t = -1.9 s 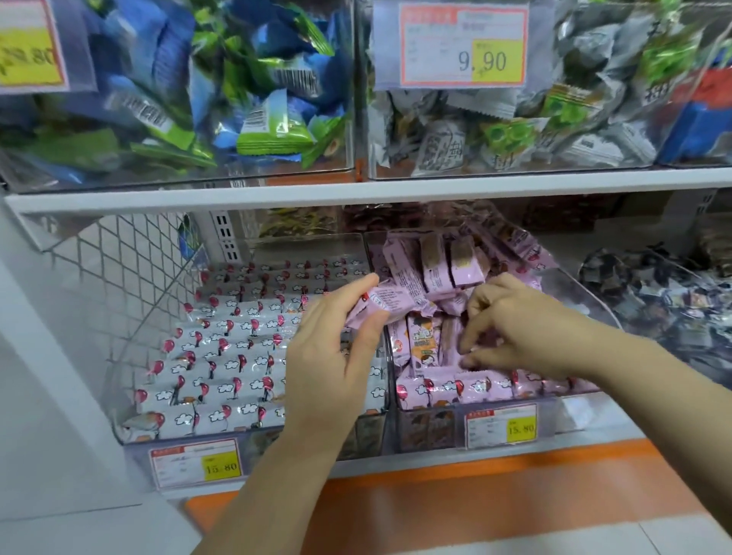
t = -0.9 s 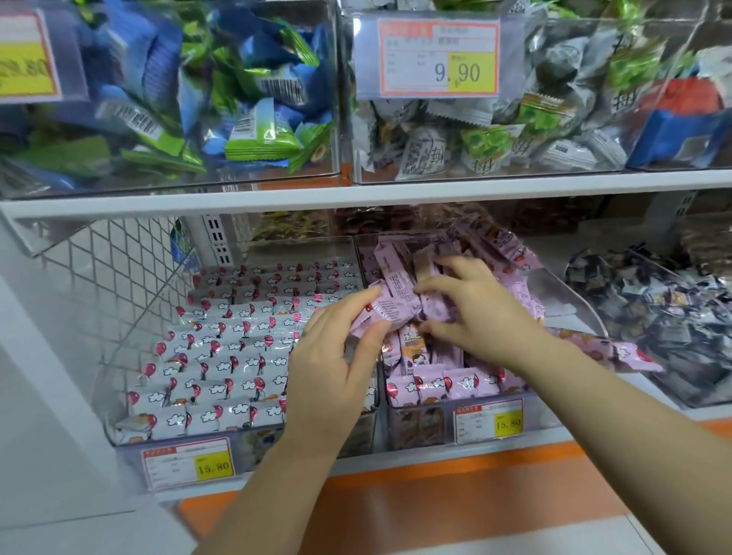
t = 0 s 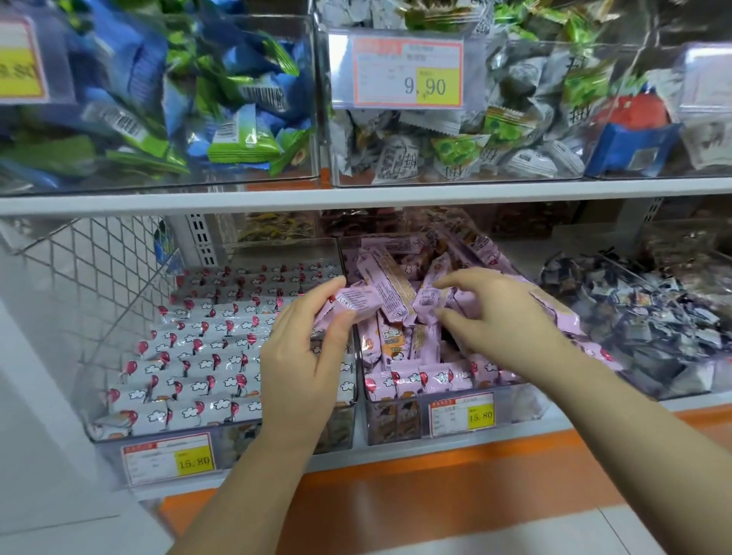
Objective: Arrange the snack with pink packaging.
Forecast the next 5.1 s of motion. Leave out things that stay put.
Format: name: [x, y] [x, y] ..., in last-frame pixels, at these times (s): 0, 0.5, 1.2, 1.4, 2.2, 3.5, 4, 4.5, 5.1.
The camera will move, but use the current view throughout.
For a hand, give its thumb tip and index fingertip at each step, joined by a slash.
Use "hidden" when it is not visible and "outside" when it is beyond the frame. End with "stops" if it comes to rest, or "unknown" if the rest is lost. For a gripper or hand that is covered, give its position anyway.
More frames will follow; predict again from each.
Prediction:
pink snack packet: [350, 303] [340, 295] [345, 299] [344, 297] [395, 319] hidden hidden hidden hidden
pink snack packet: [432, 288] [381, 278] [449, 286] [446, 288] hidden hidden hidden hidden hidden
pink snack packet: [393, 341] [393, 341] [393, 341] [393, 341] [393, 341] [393, 341] [386, 332] [442, 288] [516, 287]
pink snack packet: [369, 340] [369, 340] [369, 340] [369, 340] hidden [367, 322] stops
left hand: [344, 305]/[342, 274] [333, 296]/[329, 264] [341, 301]/[339, 270] [342, 299]/[339, 269] [410, 317]/[402, 281] [358, 314]/[369, 294] [352, 311]/[367, 294] [355, 309]/[370, 295] [354, 314]/[370, 299]
right hand: [436, 306]/[430, 279] [417, 291]/[401, 262] [455, 298]/[446, 278] [453, 307]/[447, 284] [408, 332]/[387, 285] [391, 328]/[374, 305] [375, 346]/[384, 317] [451, 287]/[458, 234] [523, 286]/[522, 276]

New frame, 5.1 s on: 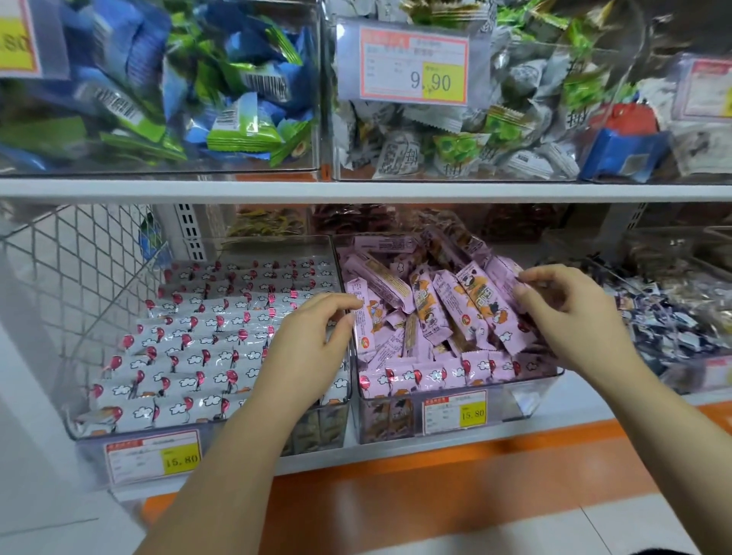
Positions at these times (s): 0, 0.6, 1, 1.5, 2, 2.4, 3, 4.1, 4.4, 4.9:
pink snack packet: [380, 280] [354, 265] [364, 276] [444, 251] hidden hidden hidden hidden hidden hidden
pink snack packet: [361, 318] [359, 319] [362, 318] [374, 302] [374, 302] [372, 330] [461, 284] [541, 304] [536, 309] [538, 309]
left hand: [348, 311]/[365, 296] [343, 305]/[358, 289] [345, 306]/[361, 292] [345, 309]/[362, 292] [346, 308]/[364, 294] [345, 309]/[362, 293] [367, 303]/[381, 289] [401, 351]/[403, 338] [398, 341]/[398, 328] [398, 353]/[396, 341]
right hand: [515, 286]/[515, 277] [349, 301]/[346, 253] [364, 293]/[361, 254] [454, 251]/[442, 244] [423, 260]/[420, 230] [357, 333]/[359, 294] [455, 285]/[470, 227] [518, 308]/[523, 244] [513, 311]/[516, 246] [514, 315]/[521, 252]

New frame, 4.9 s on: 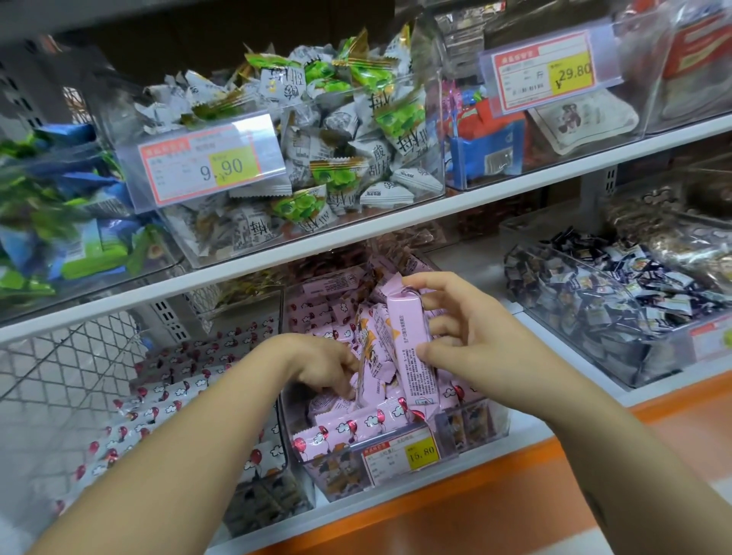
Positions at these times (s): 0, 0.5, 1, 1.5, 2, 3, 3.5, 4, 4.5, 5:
pink snack packet: [411, 347] [414, 348] [405, 353] [376, 371] [338, 325] [364, 348] [408, 295] [406, 301] stops
pink snack packet: [349, 387] [352, 382] [313, 353] [284, 367] [286, 369] [389, 315] [422, 270] [427, 286] stops
pink snack packet: hidden hidden hidden hidden hidden hidden hidden [326, 396] [310, 333] [287, 307]
left hand: [354, 397]/[358, 381] [350, 395]/[351, 368] [302, 362]/[317, 341] [265, 377]/[247, 381] [285, 368]/[282, 373] [311, 362]/[312, 339] [329, 374]/[335, 358] [340, 402]/[327, 376] [320, 318]/[320, 312] [298, 314]/[295, 279]
right hand: [418, 347]/[396, 285] [421, 343]/[400, 285] [411, 346]/[390, 275] [388, 362]/[397, 322] [356, 350]/[390, 356] [354, 347]/[364, 297] [407, 313]/[414, 237] [402, 315]/[405, 257] stops

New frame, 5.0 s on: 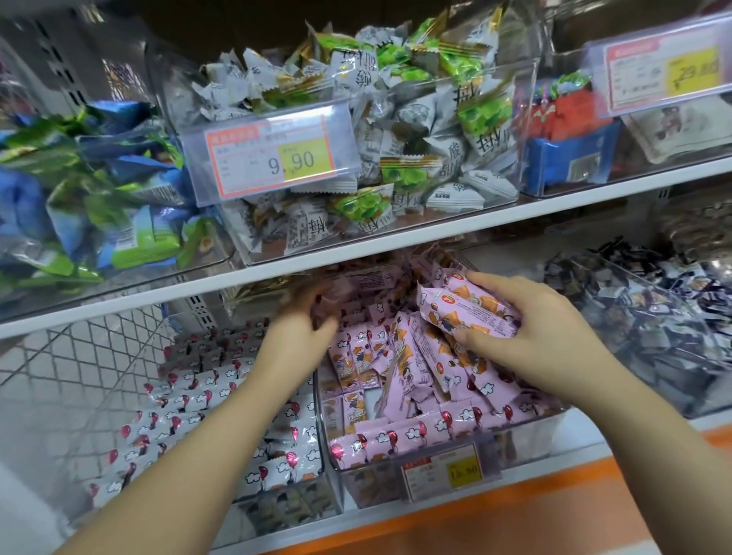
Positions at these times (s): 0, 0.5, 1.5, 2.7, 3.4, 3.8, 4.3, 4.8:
pink snack packet: [464, 317] [466, 316] [465, 318] [465, 318] [465, 316] [452, 322] [375, 339] [362, 344]
pink snack packet: [480, 295] [481, 294] [482, 297] [479, 295] [478, 293] [460, 291] [416, 328] hidden
pink snack packet: [328, 307] [347, 323] [339, 315] [339, 315] [342, 320] [325, 289] [302, 357] [315, 334]
left hand: [335, 313]/[334, 276] [360, 327]/[373, 315] [350, 408]/[363, 390] [354, 421]/[364, 406] [350, 330]/[343, 301] [323, 302]/[321, 281] [311, 349]/[310, 328] [331, 318]/[315, 281]
right hand: [455, 330]/[459, 265] [454, 327]/[460, 264] [455, 331]/[459, 265] [456, 334]/[457, 266] [455, 330]/[458, 264] [443, 340]/[441, 265] [371, 368]/[378, 274] [356, 360]/[344, 317]

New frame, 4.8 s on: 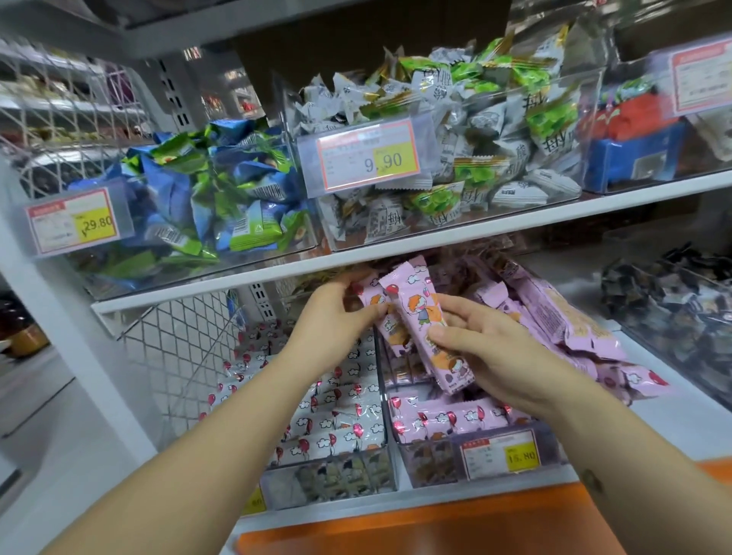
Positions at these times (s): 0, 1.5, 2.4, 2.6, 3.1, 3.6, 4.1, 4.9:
pink snack packet: [428, 326] [403, 380] hidden hidden hidden hidden hidden hidden
pink snack packet: [385, 315] [386, 338] hidden hidden hidden hidden hidden hidden
pink snack packet: hidden hidden hidden hidden [465, 352] [461, 342] [435, 313] [397, 332]
pink snack packet: hidden hidden hidden hidden [507, 351] [507, 351] [507, 351] [454, 357]
left hand: [396, 304]/[381, 273] [379, 321]/[395, 316] [365, 358]/[384, 337] [374, 356]/[391, 338] [453, 355]/[458, 329] [474, 340]/[458, 314] [433, 298]/[421, 306] [413, 331]/[389, 293]
right hand: [424, 337]/[409, 303] [395, 379]/[400, 334] [396, 368]/[389, 327] [433, 340]/[412, 314] [545, 335]/[528, 316] [552, 345]/[536, 318] [548, 334]/[535, 313] [452, 392]/[441, 361]

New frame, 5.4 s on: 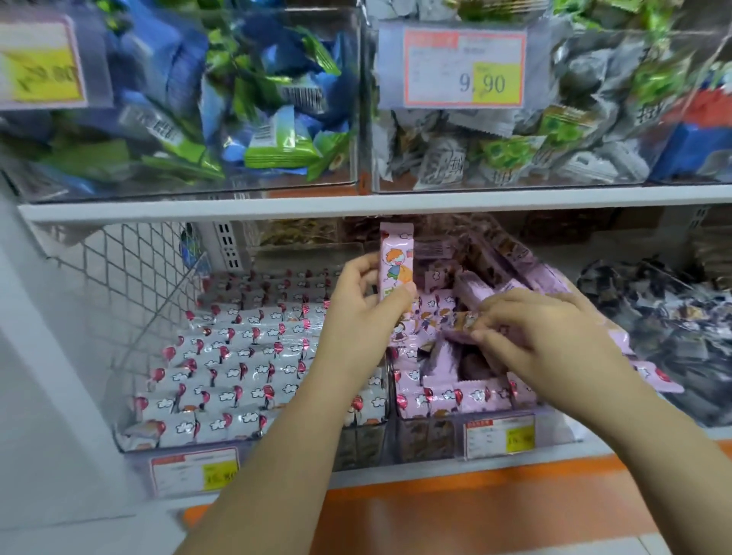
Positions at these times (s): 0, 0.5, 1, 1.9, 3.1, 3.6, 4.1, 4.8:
pink snack packet: [397, 275] [365, 291] [353, 301] [379, 263] stops
pink snack packet: [460, 327] [437, 274] [379, 265] [416, 253] [419, 307] [416, 309] [446, 268] [579, 257]
left hand: [412, 285]/[394, 258] [375, 266]/[359, 257] [358, 273]/[343, 267] [380, 277]/[383, 255] [386, 297]/[397, 273] [384, 297]/[395, 275] [389, 298]/[400, 275] [458, 307]/[465, 295]
right hand: [468, 329]/[470, 338] [436, 272]/[439, 250] [406, 290]/[376, 265] [430, 273]/[418, 251] [454, 306]/[432, 280] [402, 312]/[411, 269] [444, 268]/[448, 229] [562, 258]/[584, 224]

